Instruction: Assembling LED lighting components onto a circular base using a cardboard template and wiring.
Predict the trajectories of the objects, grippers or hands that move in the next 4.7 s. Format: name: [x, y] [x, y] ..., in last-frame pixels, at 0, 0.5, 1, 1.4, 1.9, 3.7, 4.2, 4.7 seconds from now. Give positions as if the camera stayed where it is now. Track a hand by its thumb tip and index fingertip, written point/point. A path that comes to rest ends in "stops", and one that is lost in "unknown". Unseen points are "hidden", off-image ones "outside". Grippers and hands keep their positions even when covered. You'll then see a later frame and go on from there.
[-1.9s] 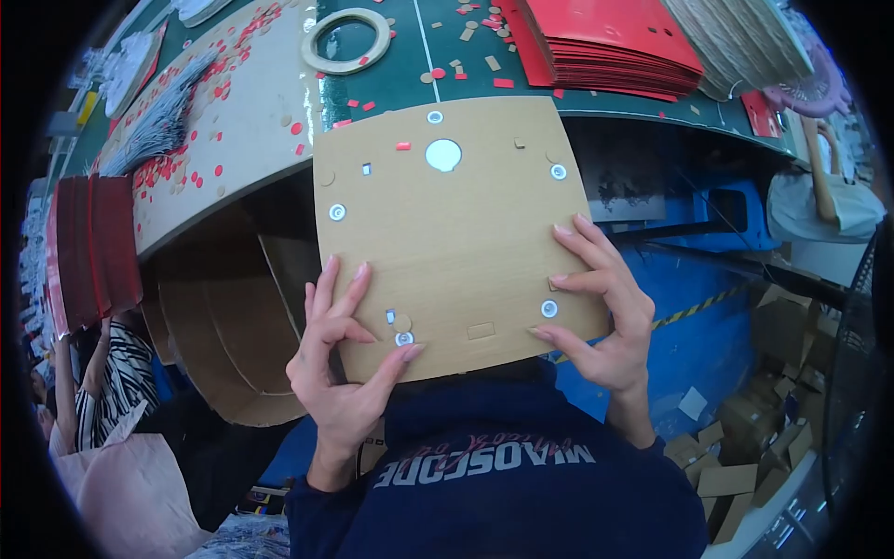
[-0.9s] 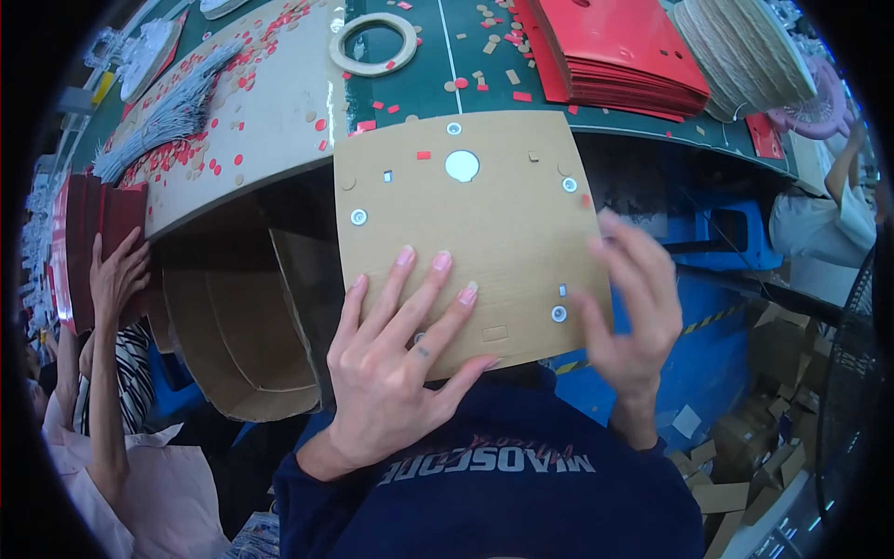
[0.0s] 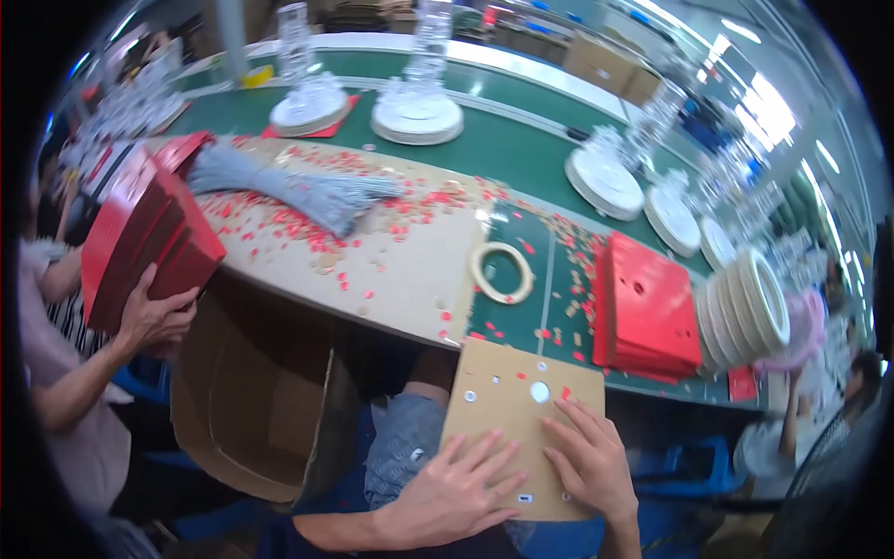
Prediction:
brown cardboard sheet with white base fitted: [525, 430] [526, 416] [495, 410] [506, 397] [527, 425] [522, 436] [512, 435] [505, 442]
thin silver wire tie: hidden hidden [337, 202] [384, 182] hidden hidden [664, 446] [651, 460]
left hand: [516, 506]/[519, 465] [527, 508]/[541, 470] [505, 504]/[515, 478] [508, 493]/[529, 473] [525, 516]/[543, 484] [516, 525]/[539, 486] [479, 530]/[532, 491] [485, 543]/[534, 501]
right hand: [553, 455]/[551, 426] [372, 245]/[372, 220] [346, 203]/[352, 206] [409, 172]/[410, 177] [559, 199]/[549, 196] unknown

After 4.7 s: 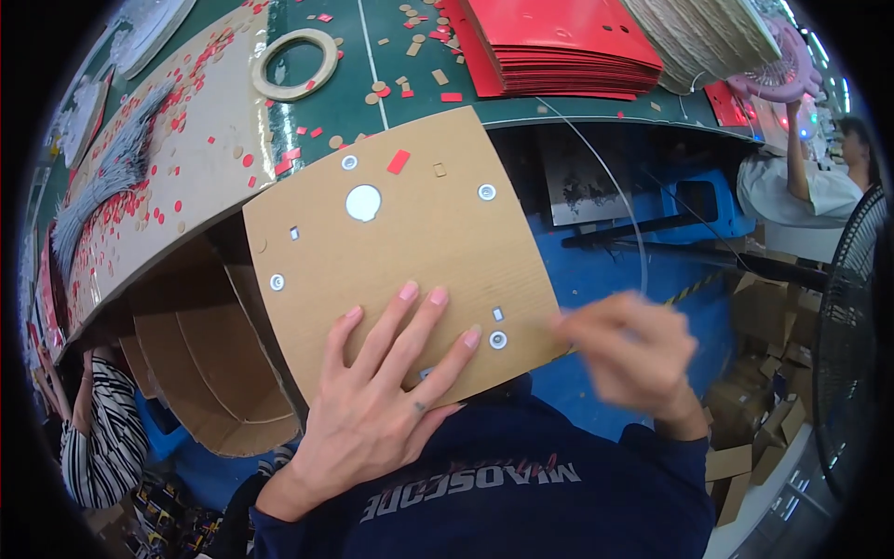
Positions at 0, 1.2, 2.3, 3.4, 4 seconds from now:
thin silver wire tie: [637, 231] [633, 224] [633, 219] [625, 225] [610, 213]
left hand: [442, 413]/[472, 340] [439, 416]/[479, 346] [433, 417]/[478, 349] [437, 415]/[472, 342] [437, 409]/[442, 299]
right hand: [592, 320]/[564, 306] [554, 336]/[520, 314] [559, 333]/[518, 311] [552, 333]/[519, 309] [556, 331]/[530, 303]

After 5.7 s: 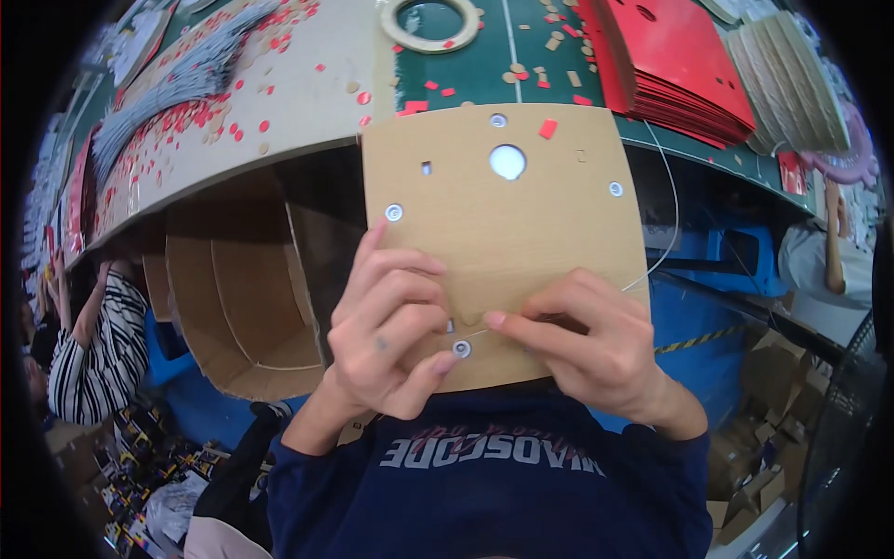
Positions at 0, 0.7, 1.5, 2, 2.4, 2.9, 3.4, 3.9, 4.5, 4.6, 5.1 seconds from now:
brown cardboard sheet with white base fitted: [503, 238] [507, 241] [504, 239] [514, 236] [507, 234] [513, 240] [511, 235] [521, 244] [511, 256] [511, 257] [503, 259]
thin silver wire tie: [657, 263] [637, 263] [626, 268] [632, 270] [631, 271] [644, 272] [646, 250] [513, 298] [494, 302] [496, 298] [487, 296]
left hand: [455, 356]/[433, 335] [478, 392]/[456, 335] [477, 380]/[448, 341] [485, 380]/[452, 340] [486, 384]/[442, 340] [494, 389]/[444, 308] [473, 355]/[459, 304] [501, 313]/[478, 306] [476, 303]/[455, 311] [477, 297]/[456, 305] [467, 290]/[455, 293]
right hand: [538, 340]/[499, 319] [549, 344]/[494, 323] [542, 354]/[492, 324] [562, 355]/[504, 318] [546, 346]/[496, 315] [548, 347]/[513, 312] [542, 345]/[509, 319] [543, 346]/[529, 302] [541, 343]/[520, 297] [541, 340]/[524, 289] [541, 333]/[518, 292]

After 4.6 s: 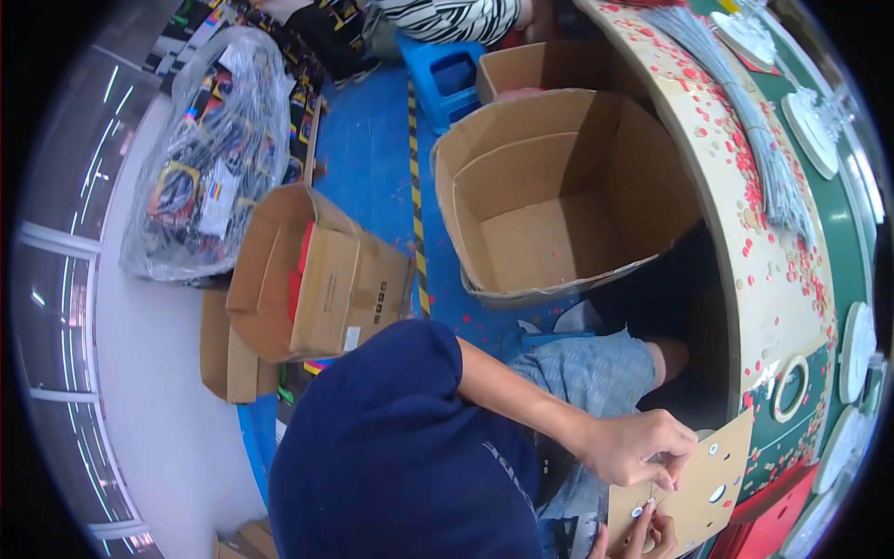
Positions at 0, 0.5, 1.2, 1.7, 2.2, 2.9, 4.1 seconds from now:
brown cardboard sheet with white base fitted: [684, 498] [683, 493] [661, 491] [665, 492] [664, 501] [658, 495] [632, 496]
thin silver wire tie: [652, 492] [652, 486] outside outside outside outside outside
left hand: [664, 487]/[659, 475] [668, 479]/[662, 470] [624, 449]/[620, 455] [639, 446]/[633, 449] [637, 460]/[627, 462] [655, 464]/[650, 466] [584, 529]/[631, 535]
right hand: [606, 520]/[652, 503] [611, 518]/[654, 502] outside/[661, 558] outside [573, 518]/[630, 500] [562, 516]/[613, 494] outside

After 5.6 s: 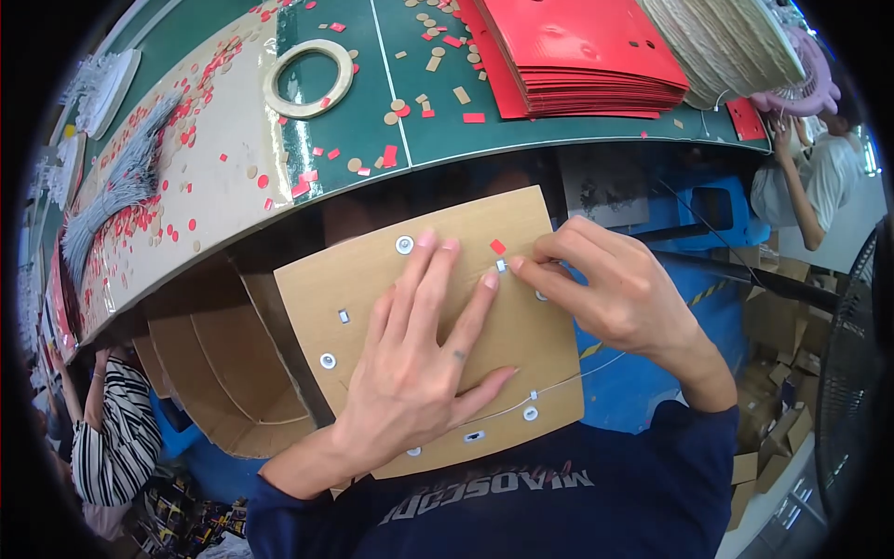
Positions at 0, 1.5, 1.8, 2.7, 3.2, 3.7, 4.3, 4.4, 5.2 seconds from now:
right hand: [561, 284]/[527, 253] [567, 290]/[530, 252] [571, 291]/[525, 256] [575, 286]/[533, 256] [576, 298]/[534, 256] [574, 300]/[537, 262] [581, 305]/[539, 264] [578, 300]/[537, 260] [572, 307]/[539, 271]

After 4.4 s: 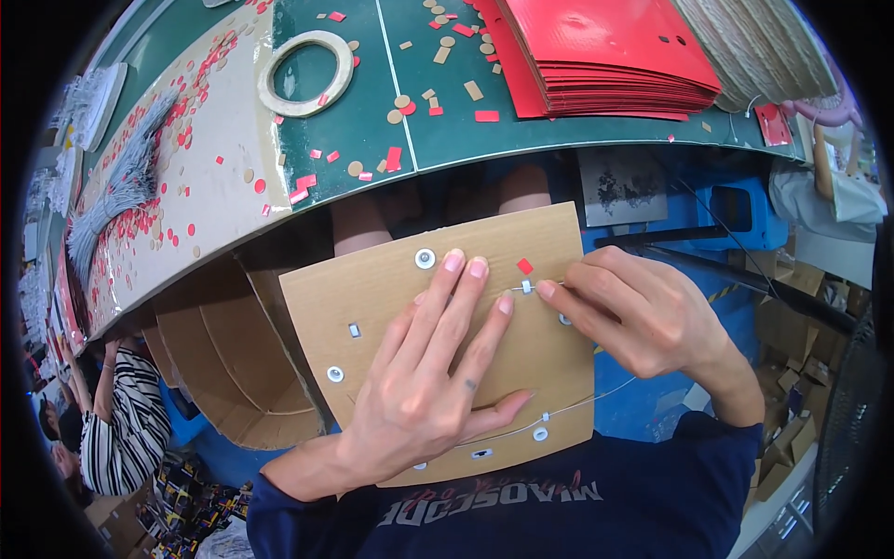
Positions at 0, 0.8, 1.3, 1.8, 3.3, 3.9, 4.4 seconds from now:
brown cardboard sheet with white base fitted: [447, 347] [449, 362] [466, 350] [466, 391] [451, 369] stops
thin silver wire tie: [598, 395] [598, 402] [519, 428] [510, 454] [494, 442] stops
left hand: [513, 387]/[498, 299] [509, 363]/[501, 275] [453, 315]/[451, 300] [395, 339]/[371, 335] [376, 326]/[327, 211] [375, 334]/[328, 213] [372, 332]/[331, 218]
right hand: [595, 318]/[554, 277] [587, 326]/[555, 289] [551, 342]/[545, 314] [462, 331]/[422, 329] [488, 349]/[422, 309] [480, 349]/[410, 311] [473, 341]/[411, 306]

